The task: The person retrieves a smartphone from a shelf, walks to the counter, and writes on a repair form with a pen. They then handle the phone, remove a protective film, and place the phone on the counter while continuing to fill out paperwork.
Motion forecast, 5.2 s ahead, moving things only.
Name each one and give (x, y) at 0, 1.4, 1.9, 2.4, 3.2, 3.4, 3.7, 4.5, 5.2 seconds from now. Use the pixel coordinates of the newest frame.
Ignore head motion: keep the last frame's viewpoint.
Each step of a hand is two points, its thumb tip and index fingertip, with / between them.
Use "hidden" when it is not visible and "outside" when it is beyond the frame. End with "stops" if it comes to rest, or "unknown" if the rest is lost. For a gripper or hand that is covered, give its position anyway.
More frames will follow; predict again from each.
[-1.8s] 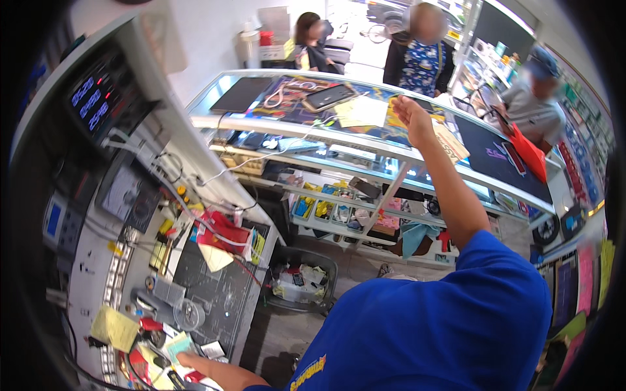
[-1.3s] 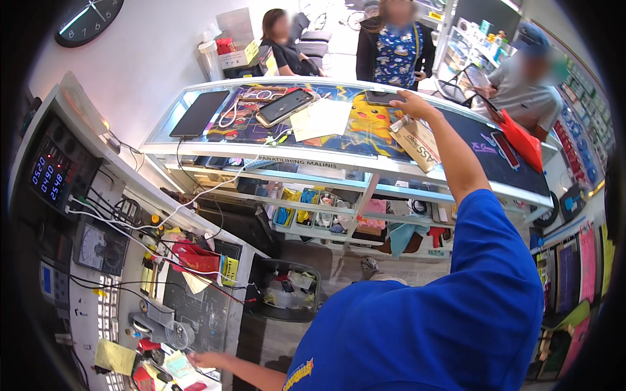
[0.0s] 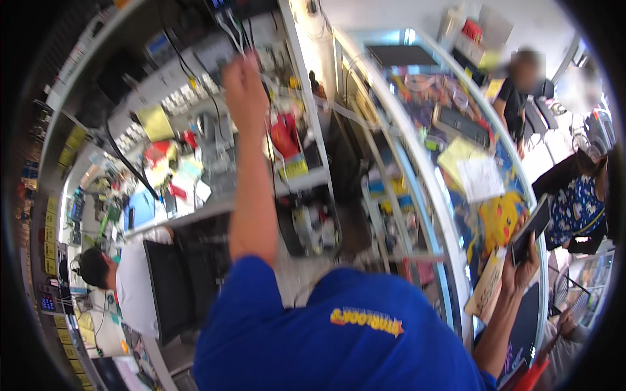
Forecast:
black smartphone with silver edge: (530, 231) (426, 124) (329, 30) outside (504, 125) (430, 177) (495, 165) (521, 168) (519, 225)
black charging cable: hidden (280, 88) (312, 97) (345, 121) (387, 157) (411, 123) (417, 114) (323, 192) (462, 212)
white charging cable: (337, 108) (337, 108) (337, 108) (302, 145) (307, 101) (307, 101) (307, 101) (285, 192) hidden
left hand: (248, 59)/(252, 58) (273, 62)/(270, 70) (305, 21)/(340, 30) (361, 176)/(369, 174) (340, 75)/(358, 70) (379, 72)/(400, 72) (405, 179)/(400, 155) (327, 233)/(322, 231) (425, 209)/(430, 209)
right hand: (535, 237)/(528, 215) (434, 112)/(401, 114) outside outside (508, 111)/(471, 103) (426, 177)/(412, 193) (491, 163)/(471, 161) (517, 166)/(494, 161) (517, 225)/(501, 206)

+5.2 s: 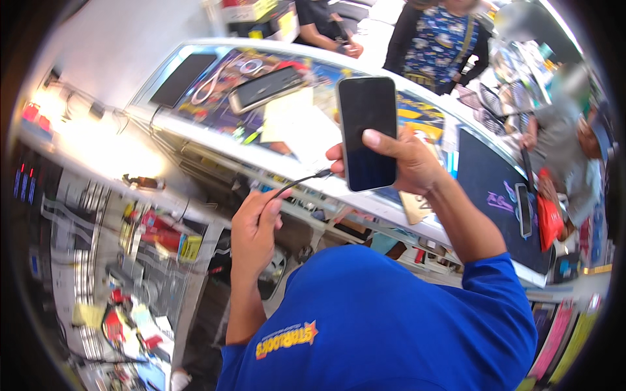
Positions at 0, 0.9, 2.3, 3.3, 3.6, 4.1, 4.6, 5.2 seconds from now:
black smartphone with silver edge: (369, 133) (407, 138) (407, 134) (352, 136) (286, 159) (241, 189) (225, 224) (252, 212)
black charging cable: (291, 185) (364, 172) (355, 171) (332, 201) (296, 229) (263, 248) (246, 272) (260, 258)
left hand: (279, 199)/(287, 191) (340, 179)/(345, 179) (365, 173)/(369, 182) (282, 137)/(310, 134) (233, 145)/(284, 141) (193, 180)/(230, 156) (184, 218)/(217, 190) (210, 197)/(251, 181)
right hand: (368, 133)/(344, 127) (451, 129)/(395, 106) (456, 129)/(405, 98) (398, 110)/(333, 110) (320, 112)/(261, 152) (247, 141)/(232, 175) (237, 170)/(230, 174) (238, 180)/(231, 182)

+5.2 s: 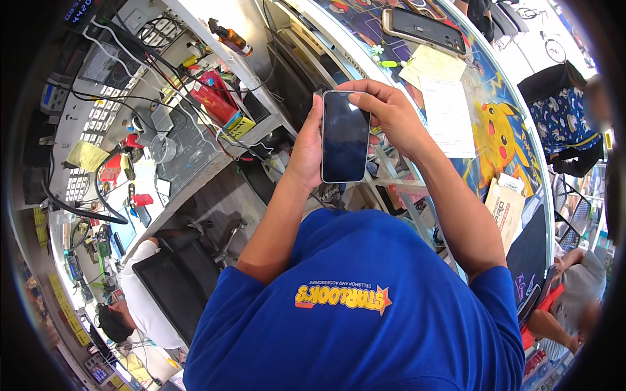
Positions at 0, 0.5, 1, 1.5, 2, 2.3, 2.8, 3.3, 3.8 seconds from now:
black smartphone with silver edge: (345, 137) (348, 136) (348, 138) (327, 123) (286, 111) (279, 112) (283, 110) (274, 97) (272, 83)
black charging cable: (340, 198) (343, 197) (342, 202) (333, 191) (324, 180) (318, 181) (322, 183) (319, 176) hidden
left hand: (310, 93)/(363, 105) (312, 93)/(365, 102) (316, 95)/(363, 100) (288, 89)/(343, 82) (241, 93)/(287, 69) (234, 93)/(280, 67) (232, 91)/(286, 65) (220, 78)/(275, 49) (208, 69)/(261, 42)
right hand: (353, 95)/(340, 91) (352, 94)/(341, 93) (350, 98)/(341, 99) (377, 70)/(350, 74) (375, 70)/(345, 91) (370, 71)/(340, 91) (370, 71)/(341, 95) (361, 76)/(336, 104) (349, 84)/(332, 114)

